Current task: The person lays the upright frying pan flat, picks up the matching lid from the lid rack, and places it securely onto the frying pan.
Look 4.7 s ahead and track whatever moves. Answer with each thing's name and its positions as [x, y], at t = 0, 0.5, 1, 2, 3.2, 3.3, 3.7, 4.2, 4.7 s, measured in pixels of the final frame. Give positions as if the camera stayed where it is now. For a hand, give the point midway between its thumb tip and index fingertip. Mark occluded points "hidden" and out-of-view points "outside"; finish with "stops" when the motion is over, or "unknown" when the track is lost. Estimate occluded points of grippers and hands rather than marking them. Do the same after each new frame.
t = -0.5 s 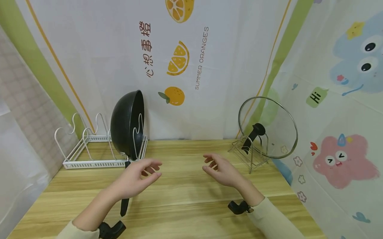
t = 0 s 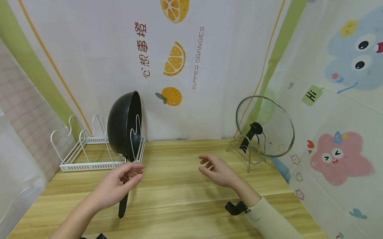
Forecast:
left hand: [140, 172] [126, 177] [115, 178] [133, 195] [132, 195] stops
right hand: [195, 163] [190, 164] [177, 164] [142, 164] [116, 168] [116, 168] [115, 165] [112, 165] [115, 165]

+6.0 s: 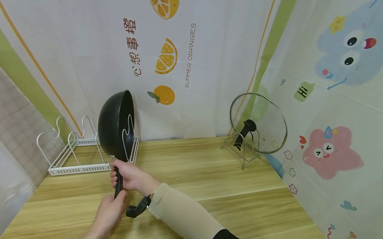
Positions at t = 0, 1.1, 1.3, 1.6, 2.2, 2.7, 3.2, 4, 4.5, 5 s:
black frying pan: [116, 126] [116, 126] [116, 126] [116, 126] [114, 124] [111, 119] [108, 113] [104, 103] [101, 94] [111, 93]
left hand: [121, 199] [120, 199] [120, 199] [120, 200] [119, 201] [118, 200] [116, 199] [113, 196] [112, 192] [115, 190]
right hand: [107, 168] [108, 169] [108, 169] [107, 169] [106, 169] [104, 168] [102, 167] [97, 162] [95, 157] [99, 155]

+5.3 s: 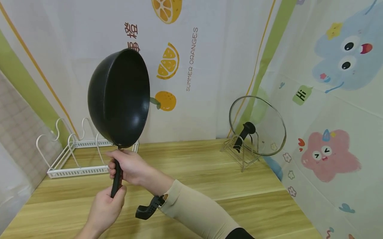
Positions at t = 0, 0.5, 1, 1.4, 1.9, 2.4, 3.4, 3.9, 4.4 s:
black frying pan: [119, 99] [139, 105] [155, 113] [163, 116] [170, 119] [171, 121] [176, 129] [178, 132] [178, 137]
left hand: [119, 195] [122, 200] [125, 203] [129, 202] [132, 200] [132, 198] [128, 194] stops
right hand: [104, 158] [115, 158] [126, 160] [133, 159] [138, 157] [139, 156] [140, 159] [141, 160] [143, 163]

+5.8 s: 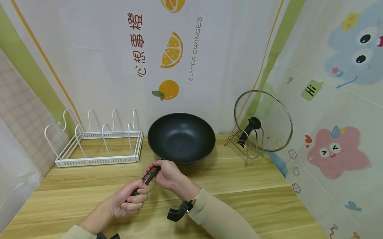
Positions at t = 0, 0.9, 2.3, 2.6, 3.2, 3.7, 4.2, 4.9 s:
left hand: [138, 191] [138, 190] [138, 189] [139, 189] [142, 186] [144, 170] [146, 174] [145, 174]
right hand: [149, 163] [149, 165] [147, 165] [146, 165] [151, 168] [166, 176] [202, 143] [213, 134]

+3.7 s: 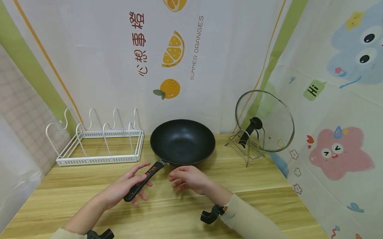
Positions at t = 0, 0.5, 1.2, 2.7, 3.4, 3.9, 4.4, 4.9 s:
right hand: [167, 175] [203, 143] [214, 134] [211, 139] [211, 139] stops

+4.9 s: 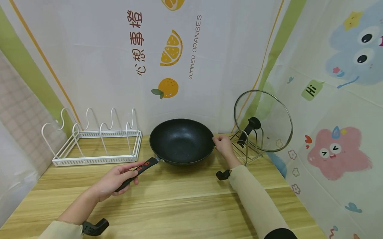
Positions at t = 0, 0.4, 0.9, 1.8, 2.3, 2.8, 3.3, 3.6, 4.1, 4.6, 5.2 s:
left hand: [139, 167] [137, 166] [137, 165] [136, 162] [134, 161] [133, 159] stops
right hand: [211, 141] [211, 141] [212, 142] [212, 144] [212, 145] [212, 146] [212, 147] [212, 147] [212, 148] [216, 144] [240, 129]

